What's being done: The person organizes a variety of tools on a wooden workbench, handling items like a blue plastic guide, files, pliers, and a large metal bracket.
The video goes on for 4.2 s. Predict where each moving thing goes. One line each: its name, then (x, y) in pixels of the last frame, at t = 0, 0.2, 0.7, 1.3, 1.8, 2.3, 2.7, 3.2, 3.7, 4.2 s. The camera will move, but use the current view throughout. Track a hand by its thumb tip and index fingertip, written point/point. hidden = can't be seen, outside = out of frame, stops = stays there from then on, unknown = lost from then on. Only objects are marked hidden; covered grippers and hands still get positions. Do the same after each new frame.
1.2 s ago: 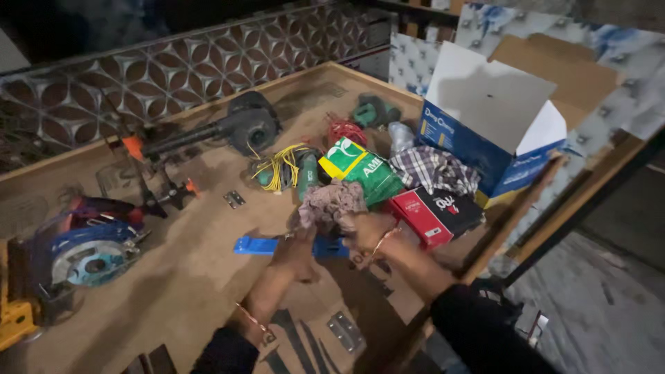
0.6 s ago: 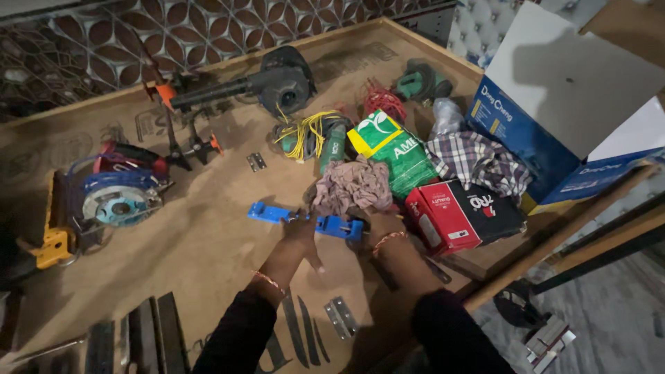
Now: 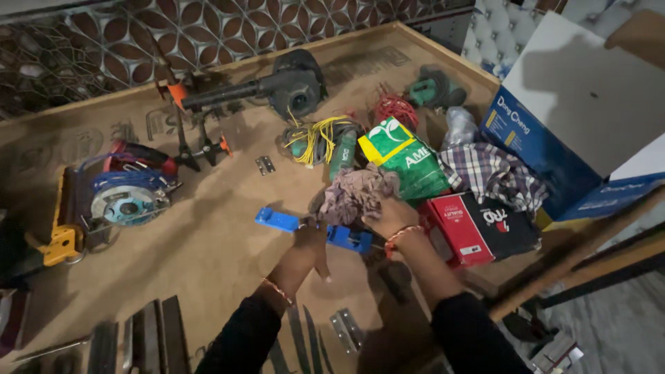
blue plastic guide with orange knob: (314, 230) (314, 230) (314, 230) (314, 230) (314, 230) (305, 228) (307, 227) (233, 227) (115, 284) (80, 294)
crumpled pink rag: (359, 193) (359, 192) (365, 180) (455, 154) (451, 165) stops
left hand: (323, 278)/(320, 217) (324, 278)/(322, 216) (325, 274)/(330, 208) (328, 277)/(331, 204) (323, 279)/(323, 210) (323, 282)/(325, 213) (320, 275)/(317, 216) (232, 263)/(216, 220) (84, 347)/(63, 306) (13, 373)/(2, 336)
right hand: (363, 223)/(372, 200) (360, 210)/(381, 167) (393, 168)/(394, 160) (489, 145)/(497, 140) (373, 216)/(373, 203) (337, 245)/(346, 235) (340, 250)/(345, 235) (274, 238)/(271, 211) (166, 280)/(156, 257) (137, 281)/(126, 263)

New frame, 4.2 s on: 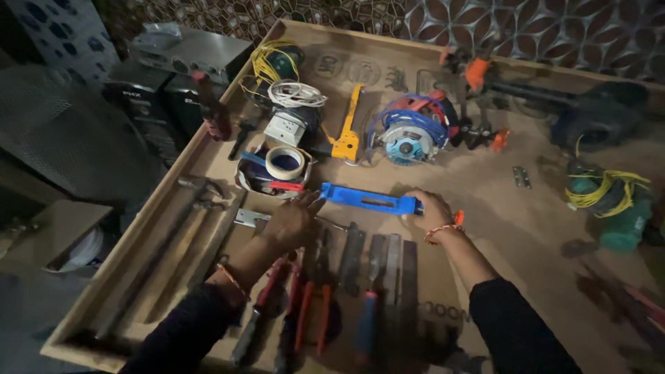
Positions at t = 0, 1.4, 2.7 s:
blue plastic guide with orange knob: (372, 201) (355, 200) (393, 206)
left hand: (315, 227)/(321, 197) (327, 223)/(328, 222) (491, 277)/(499, 253)
right hand: (405, 216)/(406, 197) (395, 216)/(394, 192) (589, 294)/(597, 280)

